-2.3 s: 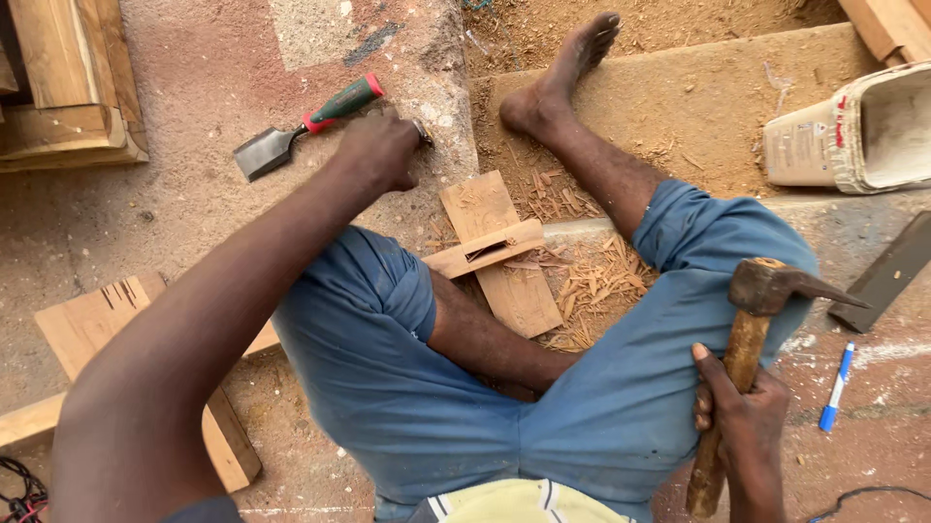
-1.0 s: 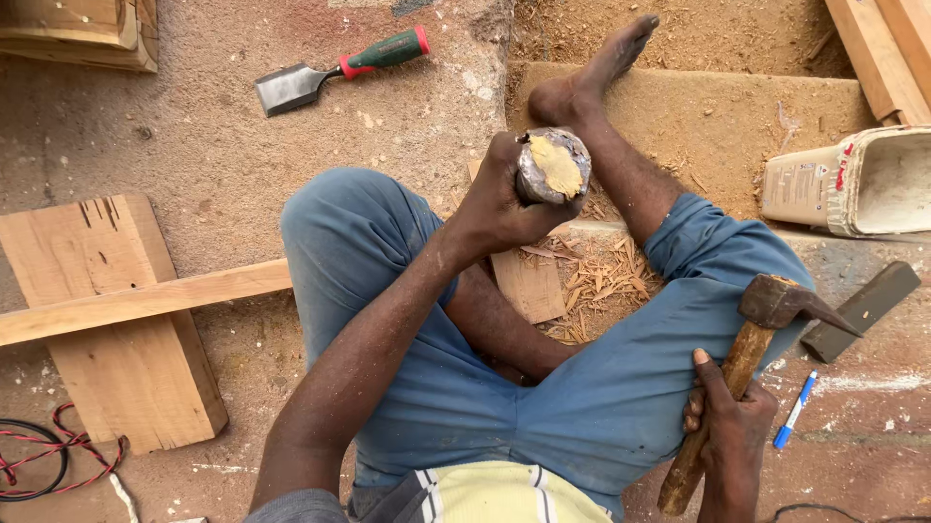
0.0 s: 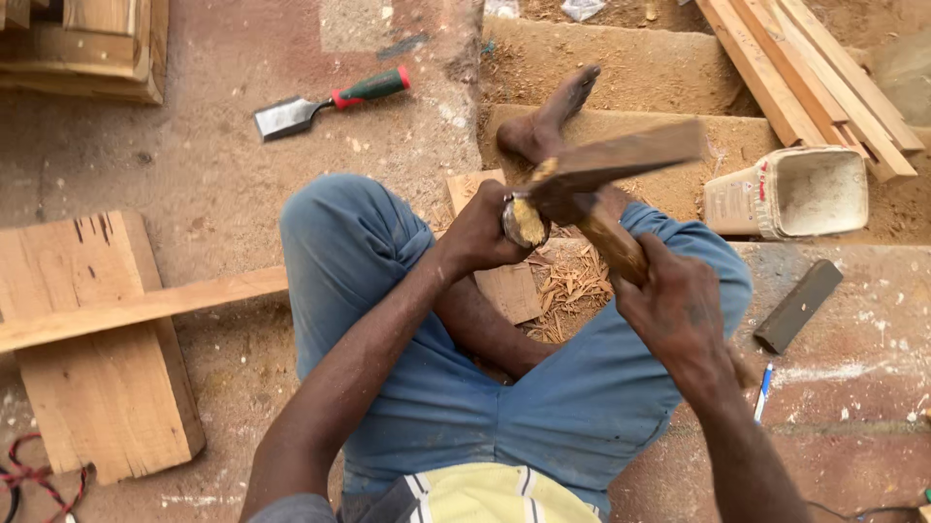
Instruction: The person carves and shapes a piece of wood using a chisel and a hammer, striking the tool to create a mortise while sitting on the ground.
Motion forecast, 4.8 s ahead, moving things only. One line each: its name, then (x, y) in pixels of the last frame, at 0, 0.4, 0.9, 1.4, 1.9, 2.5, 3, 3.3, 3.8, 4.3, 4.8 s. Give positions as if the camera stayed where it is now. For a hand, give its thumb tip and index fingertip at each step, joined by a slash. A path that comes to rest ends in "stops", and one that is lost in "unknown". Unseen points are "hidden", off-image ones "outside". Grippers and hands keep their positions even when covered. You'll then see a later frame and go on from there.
wooden-handled hammer: (611, 240) (770, 276) (726, 319) (717, 324) (746, 275) (757, 153) (747, 177) (596, 216) (593, 260) (719, 354) (732, 333)
black-handled mortise chisel: (519, 225) (527, 227) (491, 192) (491, 160) (516, 169) (506, 194) (504, 204) (490, 218) (493, 222) (494, 111) (461, 145)
left hand: (544, 236)/(546, 213) (555, 230)/(548, 196) (536, 183)/(513, 178) (530, 167)/(513, 135) (550, 185)/(539, 165) (536, 208)/(525, 175) (530, 227)/(519, 176) (522, 231)/(515, 184) (528, 234)/(516, 213) (506, 118)/(469, 73) (491, 133)/(476, 143)
right hand: (617, 266)/(631, 253) (695, 273)/(710, 287) (684, 324)/(695, 337) (672, 331)/(685, 339) (718, 240)/(764, 244) (654, 159)/(670, 156) (637, 191)/(650, 189) (600, 232)/(606, 196) (601, 276)/(608, 250) (683, 350)/(686, 369) (696, 330)/(692, 354)

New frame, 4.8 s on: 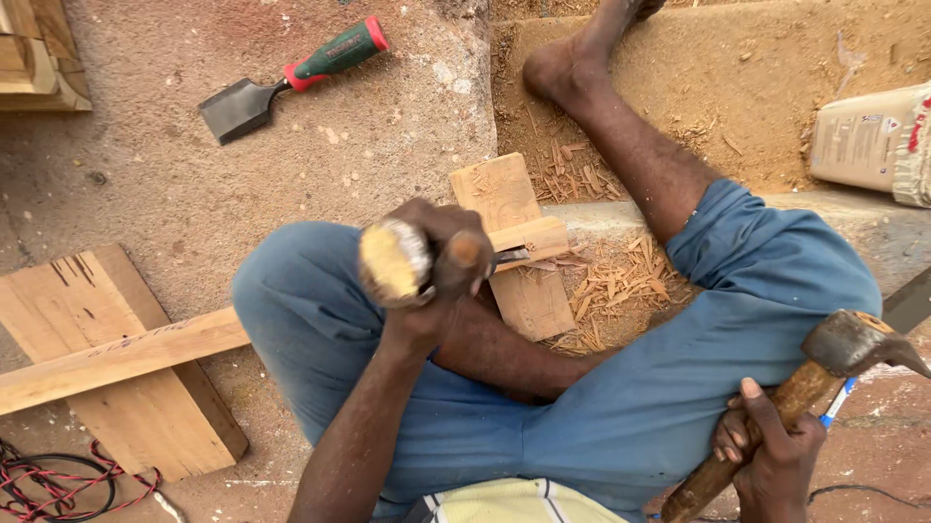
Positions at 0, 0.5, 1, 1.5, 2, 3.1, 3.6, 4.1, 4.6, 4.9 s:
wooden-handled hammer: (797, 395) (776, 409) (773, 403) (770, 406) (586, 313) (688, 357) (683, 341) (708, 306) (713, 339) outside
black-handled mortise chisel: (429, 261) (448, 281) (447, 266) (436, 251) (463, 258) (523, 262) (534, 253) (562, 276) (566, 266) (578, 255)
left hand: (472, 246)/(454, 245) (508, 257)/(485, 273) (512, 239)/(486, 265) (498, 228)/(467, 244) (493, 237)/(482, 251) (586, 261)/(568, 227) (608, 257)/(600, 226) (624, 275)/(610, 264) (625, 271)/(615, 249) (625, 269)/(615, 253)
right hand: (751, 385)/(741, 409) (731, 395)/(725, 415) (728, 392)/(727, 410) (720, 393)/(722, 414) (646, 321)/(636, 273) (709, 377)/(746, 376) (707, 369)/(738, 350) (736, 334)/(771, 332) (763, 334)/(794, 345) (863, 444)/(867, 429)

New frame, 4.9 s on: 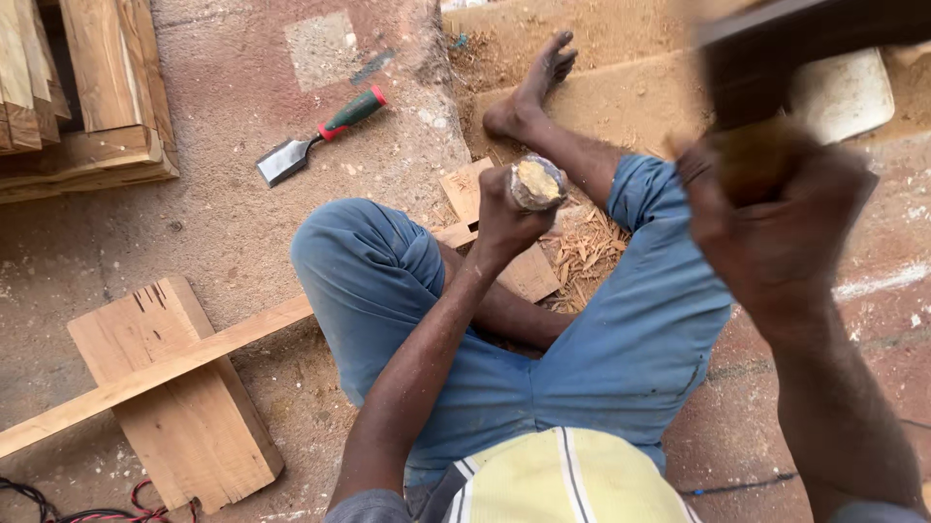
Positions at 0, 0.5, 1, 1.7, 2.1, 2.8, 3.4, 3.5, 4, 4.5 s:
wooden-handled hammer: (764, 138) (682, 241) (779, 290) (777, 284) (740, 231) (712, 165) (729, 235) (729, 221) (735, 220) (743, 181)
black-handled mortise chisel: (529, 189) (507, 197) (573, 231) (601, 208) (595, 208) (590, 198) (584, 204) (573, 205) stops
left hand: (562, 189)/(553, 181) (545, 191)/(535, 189) (634, 245)/(603, 216) (656, 209)/(629, 174) (641, 215)/(620, 174) (640, 187)/(610, 182) (629, 204)/(609, 180) (622, 208)/(600, 175) (625, 197)/(603, 171) (626, 195)/(592, 180)
right hand: (686, 167)/(694, 171) (665, 259)/(686, 245) (734, 287)/(755, 315) (736, 259)/(750, 275) (727, 184)/(744, 196) (693, 189)/(705, 162) (688, 173)/(709, 147) (681, 176)/(701, 151) (674, 185)/(698, 164) (673, 207)/(701, 194)

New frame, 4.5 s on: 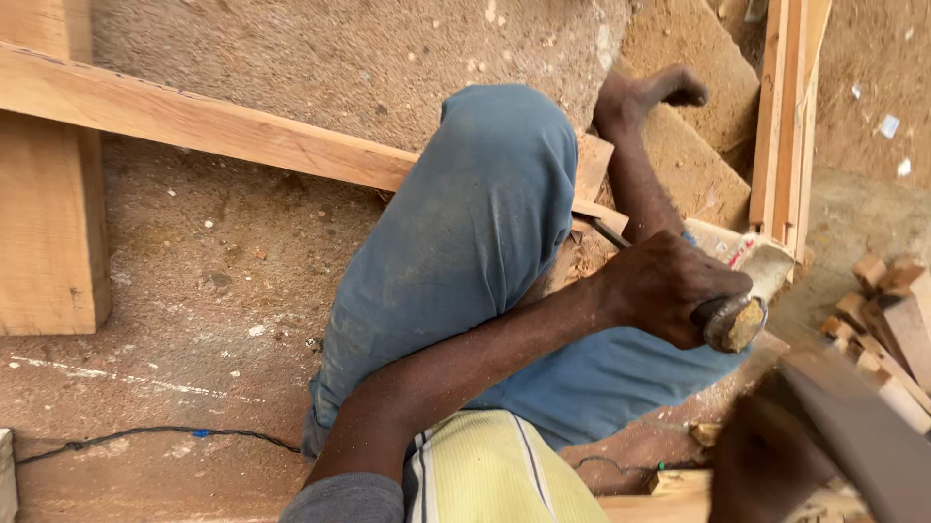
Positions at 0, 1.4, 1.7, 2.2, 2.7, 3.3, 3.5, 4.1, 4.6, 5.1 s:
wooden-handled hammer: (815, 429) (622, 408) (625, 404) (635, 403) (624, 410) (766, 459) (926, 384) (786, 358) (844, 423) (828, 413)
black-handled mortise chisel: (676, 283) (675, 299) (719, 219) (695, 231) (702, 250) (701, 255) (679, 262) (621, 252) (634, 253) (634, 254)
left hand: (720, 330)/(721, 298) (701, 339)/(717, 314) (742, 241)/(686, 246) (709, 246)/(672, 248) (700, 254)/(664, 258) (686, 253)/(661, 250) (670, 259)/(647, 253) (613, 258)/(626, 207) (626, 252)/(633, 206) (621, 254)/(630, 224)
right hand: (739, 377)/(764, 390) (604, 379)/(604, 398) (615, 384)/(599, 402) (627, 386)/(606, 402) (617, 393)/(596, 407) (727, 428)/(730, 434) (827, 371)/(901, 354) (775, 363)/(825, 338) (852, 399)/(889, 407) (804, 400)/(807, 403)

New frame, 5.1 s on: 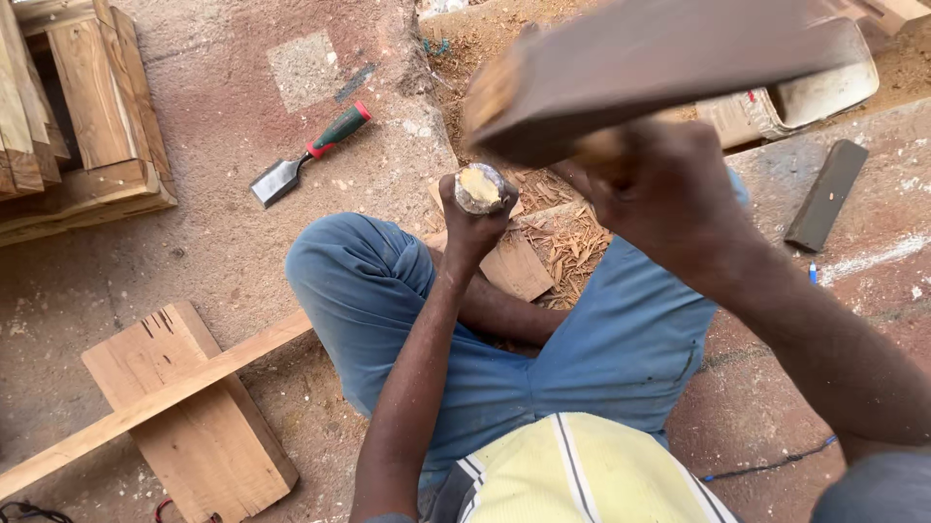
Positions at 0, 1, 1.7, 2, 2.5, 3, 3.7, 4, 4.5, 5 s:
wooden-handled hammer: (611, 131) (715, 256) (706, 256) (700, 252) hidden hidden (592, 259) (583, 265) (573, 265) (570, 265)
black-handled mortise chisel: (480, 193) (380, 148) (379, 157) (374, 176) stops
wide chisel with green and red handle: (311, 154) (311, 154) (311, 154) (311, 154) (311, 154) (311, 154) (311, 154) (311, 154) (311, 154) (367, 75)
left hand: (514, 189)/(494, 173) (401, 156)/(384, 124) (388, 170)/(377, 135) (471, 190)/(448, 172) (467, 230)/(461, 200) (493, 227)/(490, 188) (478, 226)/(479, 190) (484, 224)/(482, 193) (363, 124)/(355, 86) (379, 82)/(376, 55)
right hand: (578, 150)/(589, 146) (679, 256)/(689, 275) (669, 251)/(680, 270) (666, 247)/(679, 264) (534, 215)/(526, 198) (483, 228)/(486, 212) (566, 258)/(568, 247) (560, 264)/(559, 250) (554, 273)/(564, 253) (550, 272)/(564, 264)

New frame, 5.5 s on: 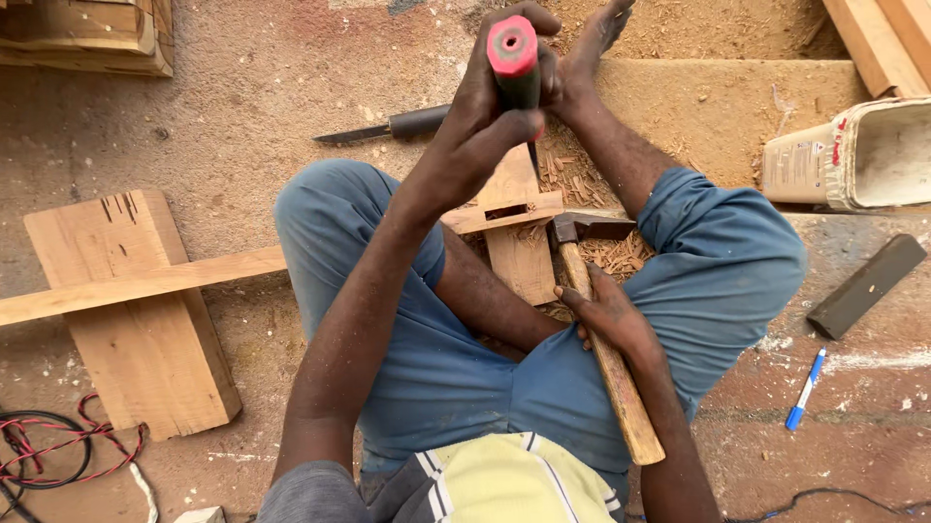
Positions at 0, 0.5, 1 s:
wide chisel with green and red handle: (516, 94) (495, 139) (525, 155)
left hand: (551, 115)/(549, 41) (554, 125)/(532, 135) (587, 153)/(551, 171)

